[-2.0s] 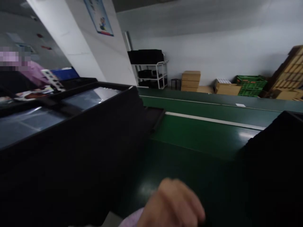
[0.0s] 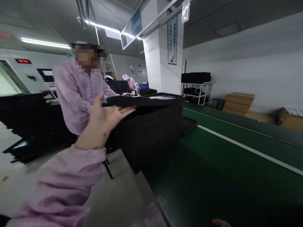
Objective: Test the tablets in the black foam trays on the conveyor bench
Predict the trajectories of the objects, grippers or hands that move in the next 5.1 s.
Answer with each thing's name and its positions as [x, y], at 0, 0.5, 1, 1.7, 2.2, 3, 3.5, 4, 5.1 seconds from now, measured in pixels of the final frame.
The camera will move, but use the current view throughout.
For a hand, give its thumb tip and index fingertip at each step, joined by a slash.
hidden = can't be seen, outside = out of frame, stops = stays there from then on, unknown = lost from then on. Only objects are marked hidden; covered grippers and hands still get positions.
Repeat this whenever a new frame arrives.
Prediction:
black foam tray with two tablets: [147, 99] [161, 110] [222, 211] [210, 183] stops
left hand: [111, 99]/[127, 100] [142, 142]/[148, 131] unknown

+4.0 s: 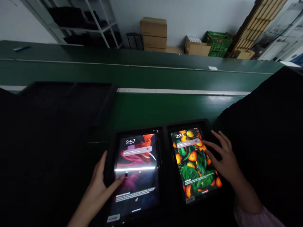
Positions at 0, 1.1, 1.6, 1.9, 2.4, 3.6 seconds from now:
left hand: [123, 167]/[105, 150] [117, 177]/[104, 163] [120, 164]/[112, 150] [117, 182]/[105, 163] [139, 195]/[114, 162] [120, 193]/[107, 163]
right hand: [206, 149]/[202, 142] [210, 158]/[205, 145] [219, 153]/[212, 150] [222, 188]/[215, 193] [221, 180]/[214, 173] [212, 185]/[201, 185]

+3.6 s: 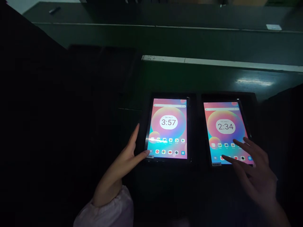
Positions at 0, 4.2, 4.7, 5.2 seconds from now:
right hand: [233, 160]/[222, 157] [300, 135]/[284, 150] [239, 130]/[229, 125] [243, 128]/[232, 124]

